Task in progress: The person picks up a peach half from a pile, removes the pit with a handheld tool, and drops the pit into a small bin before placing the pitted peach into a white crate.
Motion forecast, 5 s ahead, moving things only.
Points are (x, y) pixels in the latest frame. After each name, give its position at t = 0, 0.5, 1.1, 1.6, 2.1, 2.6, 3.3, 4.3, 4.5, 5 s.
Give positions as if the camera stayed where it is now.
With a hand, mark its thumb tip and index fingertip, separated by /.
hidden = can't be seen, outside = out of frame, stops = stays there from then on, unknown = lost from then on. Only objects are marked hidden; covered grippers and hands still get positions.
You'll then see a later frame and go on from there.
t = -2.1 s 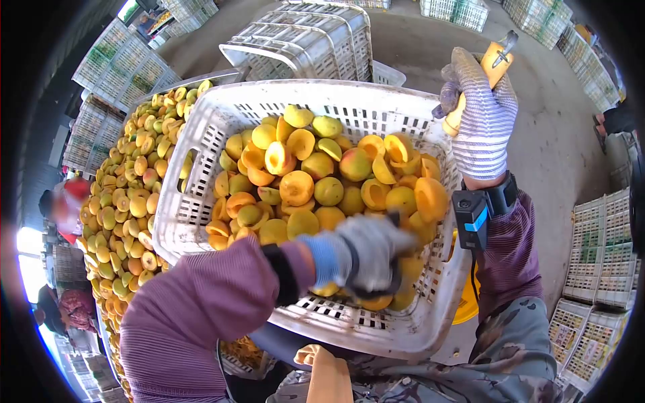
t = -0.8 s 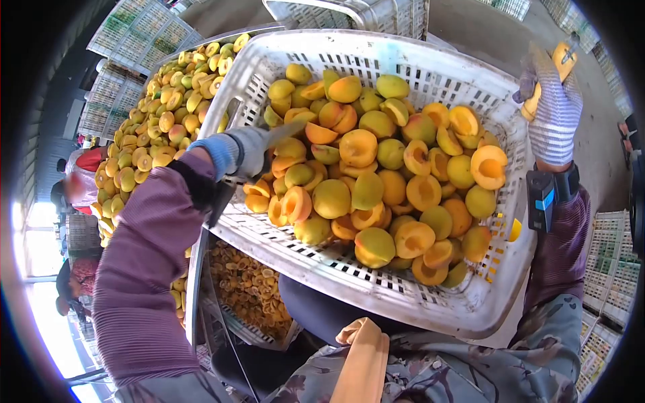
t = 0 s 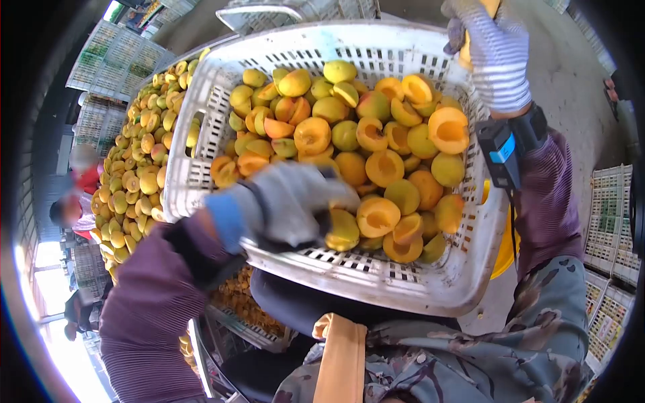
white plastic crate of peach halves: (341, 161) (325, 155) (332, 140) stops
wooden-handled pitting tool: (486, 10) (447, 2) hidden (443, 116) (432, 64) (410, 115) (333, 140) (189, 302) (217, 340) (228, 343)
yellow-green peach half: hidden hidden hidden hidden hidden hidden hidden (179, 314) (201, 338) (211, 351)
peach pit: hidden hidden hidden hidden hidden hidden hidden hidden (207, 339) (213, 350)
left hand: (323, 221)/(350, 200) (221, 255)/(220, 234) (217, 317)/(202, 303) (206, 312)/(197, 300) (204, 318)/(197, 306) (214, 315)/(208, 306) (202, 322)/(198, 315) (179, 323)/(168, 298) (177, 344)/(185, 324) (191, 358)/(202, 337)
right hand: outside (416, 5)/(425, 16) unknown

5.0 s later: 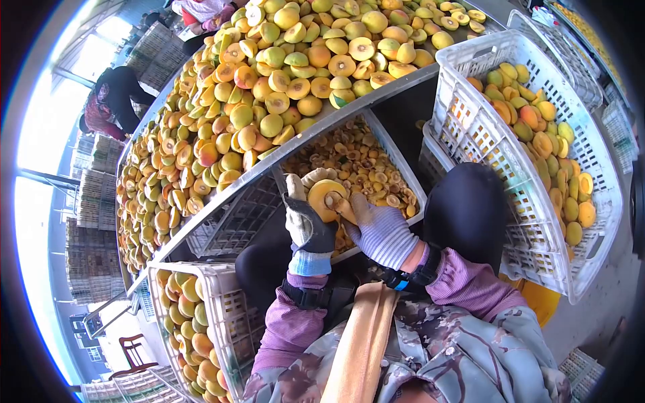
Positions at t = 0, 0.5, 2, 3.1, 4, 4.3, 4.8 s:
wooden-handled pitting tool: (344, 209) (345, 220) (348, 228) (348, 241) (344, 232) (360, 229) (381, 203)
yellow-green peach half: (326, 199) (326, 210) (347, 206) (350, 216) (315, 187) (289, 183) (556, 116)
peach pit: (332, 200) (334, 209) hidden hidden (339, 215) hidden hidden
left hand: (289, 182)/(325, 176) (295, 196)/(329, 187) (323, 204)/(335, 194) (359, 210)/(357, 212) (279, 173)/(312, 167) (273, 167)/(283, 160) (285, 115)/(272, 98)
right hand: (347, 221)/(356, 208) (344, 234)/(350, 218) (335, 241)/(332, 227) (335, 259)/(345, 267) (340, 255)/(348, 263) (349, 239)/(356, 248) (367, 207)/(371, 215)

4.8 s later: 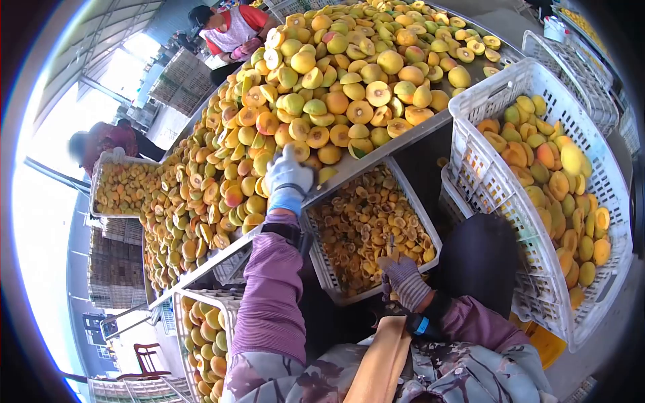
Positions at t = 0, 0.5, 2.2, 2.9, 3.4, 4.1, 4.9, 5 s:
wooden-handled pitting tool: (393, 255) (366, 259) (382, 264) (363, 258) (371, 259) (366, 281) (376, 274) (374, 268)
yellow peach half: hidden (348, 239) (393, 190) hidden hidden hidden hidden hidden
orange peach half with dark center: hidden hidden hidden (321, 231) (356, 249) (358, 264) (334, 240) (333, 240)
left hand: (304, 167)/(291, 149) (339, 234)/(348, 218) (369, 211)/(336, 177) (320, 232)/(321, 216) (342, 250)/(351, 232) (340, 246)/(360, 254) (347, 239)/(329, 226) (339, 245)/(323, 228)
right hand: (380, 258)/(383, 265) (361, 269)/(371, 258) (370, 270)/(372, 279) (357, 270)/(367, 259) (369, 273)/(380, 259) (362, 299)/(361, 286) (363, 285)/(368, 293) (365, 280)/(371, 286)

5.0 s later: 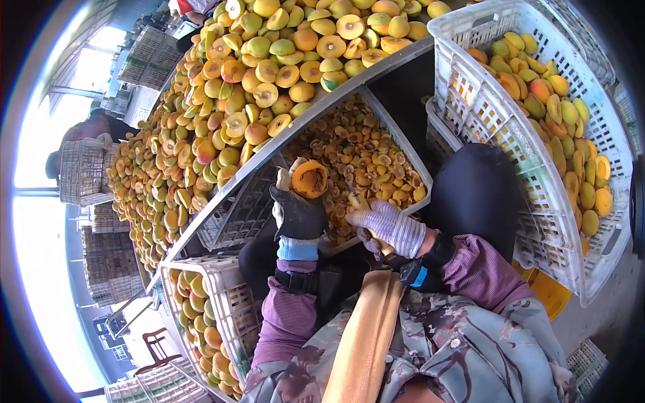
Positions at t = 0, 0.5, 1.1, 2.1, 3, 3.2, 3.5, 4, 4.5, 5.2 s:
wooden-handled pitting tool: (358, 207) (350, 205) (349, 227) (349, 211) (357, 190) (351, 191) (359, 194) (363, 197) (368, 200) (350, 194)
orange peach half with dark center: (309, 179) (329, 193) (335, 204) (320, 192) (332, 186) (339, 183) (340, 185) (373, 106) hidden hidden
yellow-green peach half: hidden hidden hidden hidden hidden hidden hidden hidden (234, 124) (332, 178)
left hand: (316, 184)/(298, 167) (303, 183)/(325, 177) (299, 174)/(343, 187) (302, 169)/(314, 167) (335, 189)/(327, 166) (323, 179)/(333, 165) (331, 182)/(333, 172) (373, 123)/(343, 96) (239, 129)/(221, 122) (333, 188)/(313, 164)
right hand: (349, 220)/(356, 227) (358, 216)/(363, 198) (347, 245)/(347, 237) (351, 227)/(357, 211) (370, 199)/(369, 178) (367, 196)/(366, 178) (371, 197)/(372, 189) (381, 210)/(382, 202) (379, 207)/(378, 189) (350, 207)/(360, 192)

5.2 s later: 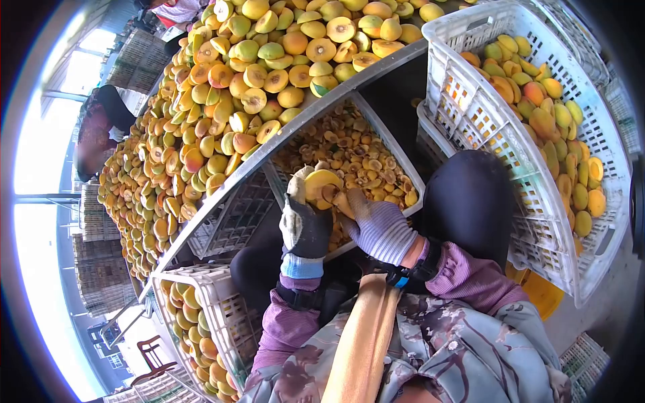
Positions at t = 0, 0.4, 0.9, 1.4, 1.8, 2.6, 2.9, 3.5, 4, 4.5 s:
wooden-handled pitting tool: (343, 204) (343, 215) (343, 236) (364, 196) (348, 201) (340, 214) (340, 216) (336, 231) (347, 227) (345, 235)
yellow-green peach half: (324, 187) (329, 198) (334, 210) (492, 44) hidden hidden hidden hidden hidden hidden
yellow peach half: hidden hidden hidden hidden (229, 147) (323, 200) (325, 203) (323, 215) (336, 203) (337, 214)
left hand: (325, 197)/(304, 174) (330, 193)/(317, 178) (297, 184)/(343, 194) (256, 113)/(247, 90) (228, 158)/(220, 142) (289, 192)/(321, 178) (293, 191)/(325, 182) (300, 193)/(332, 198) (323, 180)/(340, 188) (308, 191)/(340, 198)
right hand: (343, 216)/(353, 201) (345, 229)/(349, 209) (337, 254)/(352, 264) (351, 204)/(354, 212) (339, 213)/(347, 206) (333, 230)/(345, 210) (337, 229)/(347, 213) (334, 250)/(334, 226) (334, 245)/(328, 226) (337, 255)/(344, 254)

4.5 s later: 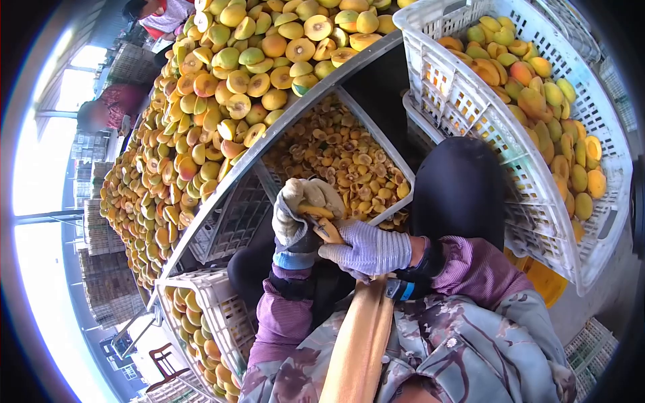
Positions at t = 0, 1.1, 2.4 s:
wooden-handled pitting tool: (329, 232) (349, 201) (322, 219)
blushed yellow peach half: (234, 150) (227, 147) (300, 205)
left hand: (285, 191)/(318, 196) (234, 153)/(214, 144) (291, 194)/(293, 188)
right hand: (321, 252)/(330, 250) (339, 208)/(342, 214) (320, 233)/(320, 213)

